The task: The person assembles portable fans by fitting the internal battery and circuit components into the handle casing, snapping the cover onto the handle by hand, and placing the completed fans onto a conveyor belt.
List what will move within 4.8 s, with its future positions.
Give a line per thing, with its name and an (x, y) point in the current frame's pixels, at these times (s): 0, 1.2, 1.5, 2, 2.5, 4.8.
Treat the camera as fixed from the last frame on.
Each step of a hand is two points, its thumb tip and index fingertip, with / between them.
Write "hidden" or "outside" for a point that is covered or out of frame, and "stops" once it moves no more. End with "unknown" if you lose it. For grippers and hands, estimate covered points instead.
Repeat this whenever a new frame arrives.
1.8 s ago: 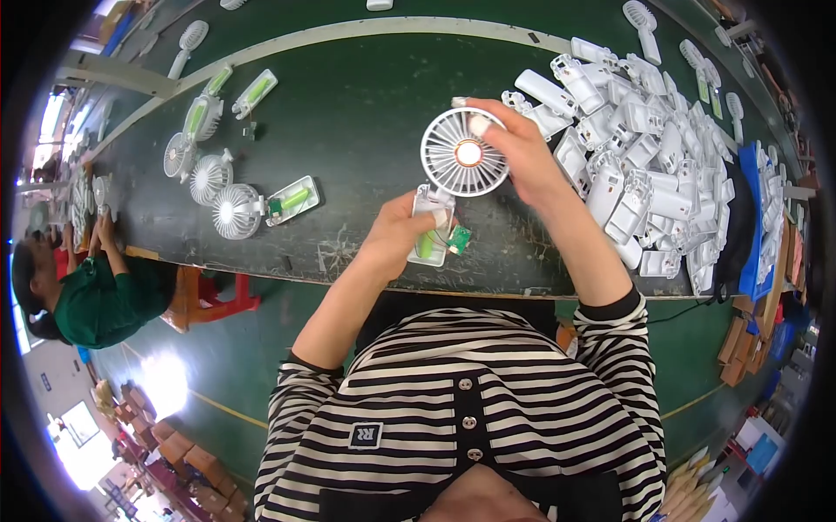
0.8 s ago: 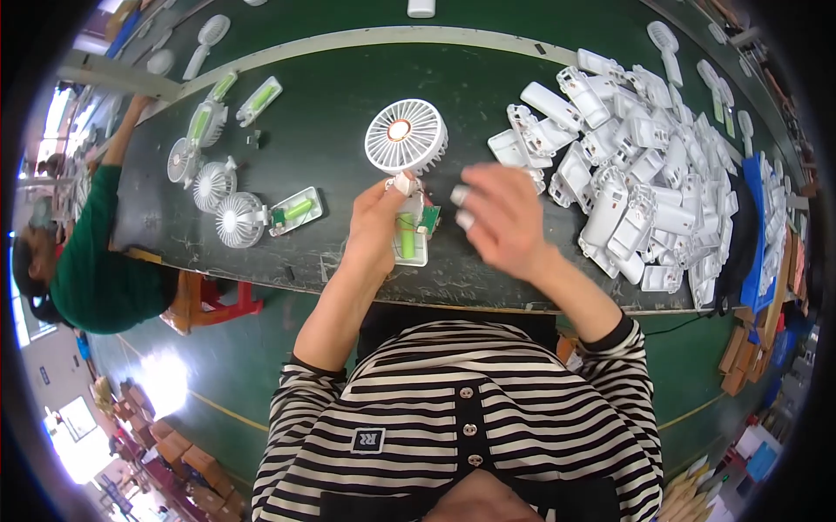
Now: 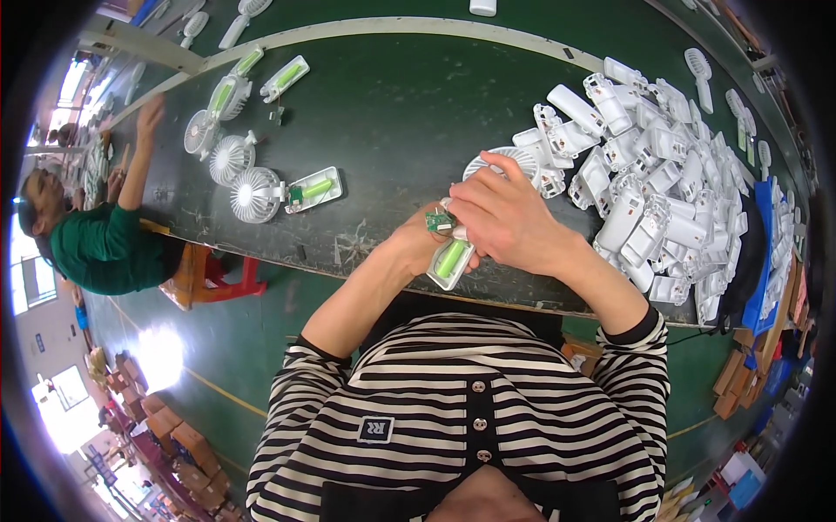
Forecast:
white portable fan with green battery: (481, 196) (458, 169) (460, 176) (464, 181) (462, 182) (467, 187)
left hand: (472, 215)/(480, 221) (452, 184)/(469, 184) (456, 190)/(471, 191) (446, 185)/(470, 187) (448, 189)/(471, 189) (469, 215)/(477, 214)
right hand: (471, 227)/(459, 205) (484, 227)/(486, 223) (487, 223)/(487, 218) (495, 206)/(487, 197) unknown

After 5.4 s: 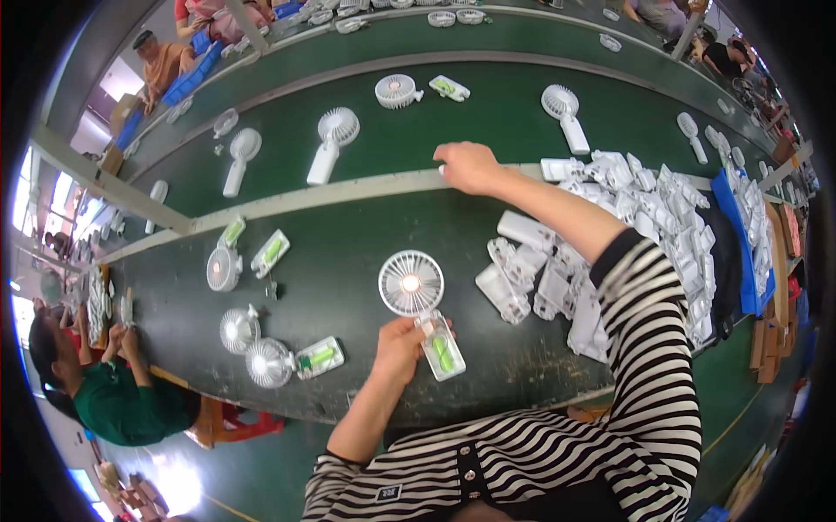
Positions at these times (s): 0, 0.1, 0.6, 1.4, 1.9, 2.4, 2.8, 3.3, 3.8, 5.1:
white portable fan with green battery: (419, 307) (424, 309) (434, 315) (422, 303) (423, 319) (423, 321) (430, 325) (439, 326) stops
white fan head: (397, 91) (397, 91) (410, 95) (291, 323) stops
white handle cover: hidden hidden hidden hidden hidden hidden (544, 200) (470, 344) (475, 344) (476, 354)
left hand: (431, 326)/(438, 319) (435, 328)/(443, 322) (443, 335)/(451, 330) (434, 318)/(438, 309) (438, 328)/(441, 315) (436, 336)/(443, 329) (441, 340)/(449, 336) (449, 345)/(456, 338) (452, 347)/(458, 341) (427, 331)/(455, 330)
right hand: (446, 169)/(444, 162) (450, 145)/(448, 137) (429, 112)/(425, 97) (459, 338)/(459, 318) (457, 346)/(462, 335) (532, 277)/(531, 270) (555, 219)/(551, 197) (483, 350)/(472, 320) (485, 364)/(486, 320) (482, 372)/(485, 335)

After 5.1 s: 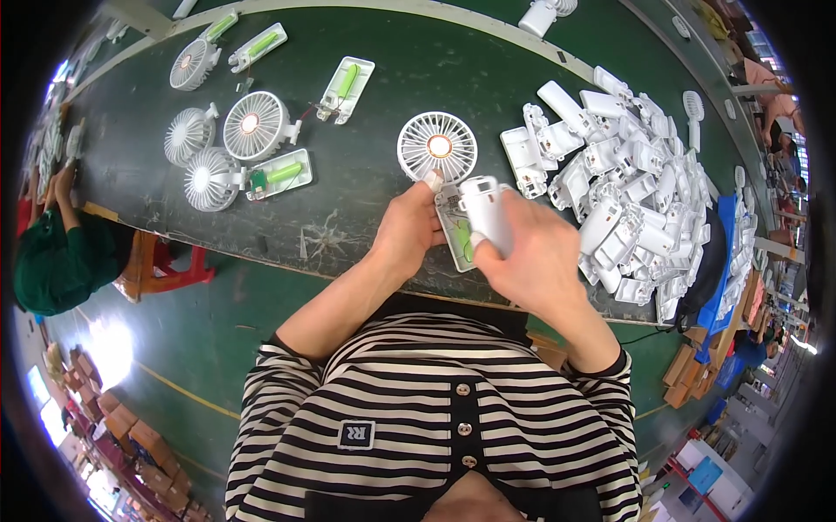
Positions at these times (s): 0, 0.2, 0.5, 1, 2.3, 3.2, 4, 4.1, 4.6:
white portable fan with green battery: (443, 175) (444, 177) (442, 175) (435, 172) (417, 167) (422, 163) (445, 174) stops
white handle cover: (487, 215) (476, 221) (456, 219) (446, 209) (434, 215) (443, 209) (466, 227) stops
left hand: (432, 170)/(460, 182) (431, 172)/(460, 183) (430, 170)/(455, 180) (436, 190)/(441, 189) (420, 181)/(429, 180) (438, 191)/(446, 173) (461, 194)/(470, 186) stops
right hand: (487, 240)/(505, 196) (484, 244)/(500, 204) (464, 241)/(480, 212) (444, 242)/(466, 205) (430, 253)/(466, 203) (423, 232)/(435, 208) (443, 236)/(445, 226) (445, 231)/(448, 223) (446, 232)/(453, 218)

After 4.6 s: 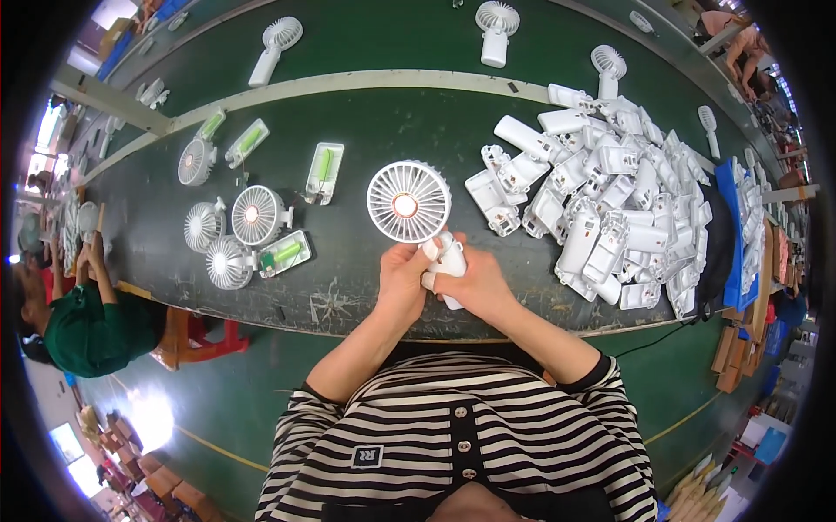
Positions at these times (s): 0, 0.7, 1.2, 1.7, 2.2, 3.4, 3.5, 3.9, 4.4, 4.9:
white portable fan with green battery: (421, 226) (407, 223) (389, 176) (394, 158) (396, 162) (402, 157) (403, 157) (408, 158) (410, 174) (414, 222)
white handle cover: (448, 266) (436, 259) (421, 228) (419, 202) (416, 204) (421, 202) (421, 202) (427, 204) (428, 216) (438, 261)
white handle cover: hidden hidden hidden (643, 125) (642, 128) (610, 141) (610, 141) (610, 141) (610, 141) hidden
white handle cover: hidden hidden hidden hidden hidden (688, 122) (688, 122) (678, 127) (677, 172) hidden
left hand: (435, 239)/(444, 231) (432, 255)/(430, 228) (411, 206)/(407, 180) (410, 182)/(406, 167) (409, 184)/(406, 170) (415, 181)/(413, 169) (416, 180)/(414, 168) (421, 179)/(414, 172) (423, 190)/(423, 186) (420, 233)/(432, 232)
right hand: (429, 279)/(436, 265) (419, 274)/(429, 249) (650, 119)/(644, 97) (652, 135)/(642, 105) (649, 136)/(646, 121) (636, 149)/(616, 121) (655, 134)/(641, 108) (673, 134)/(669, 124) (688, 179)/(683, 162) (447, 284)/(457, 244)

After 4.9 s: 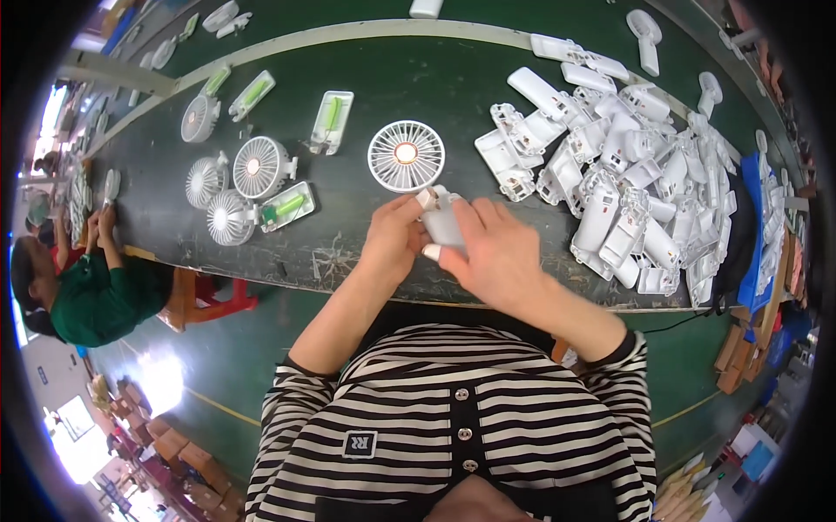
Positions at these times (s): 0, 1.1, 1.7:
white portable fan with green battery: (419, 181) (411, 193) (408, 195)
left hand: (426, 193)/(440, 193) (419, 210)/(438, 198) (427, 218)/(438, 202)
right hand: (452, 250)/(464, 207) (432, 256)/(453, 231) (420, 244)/(434, 216)

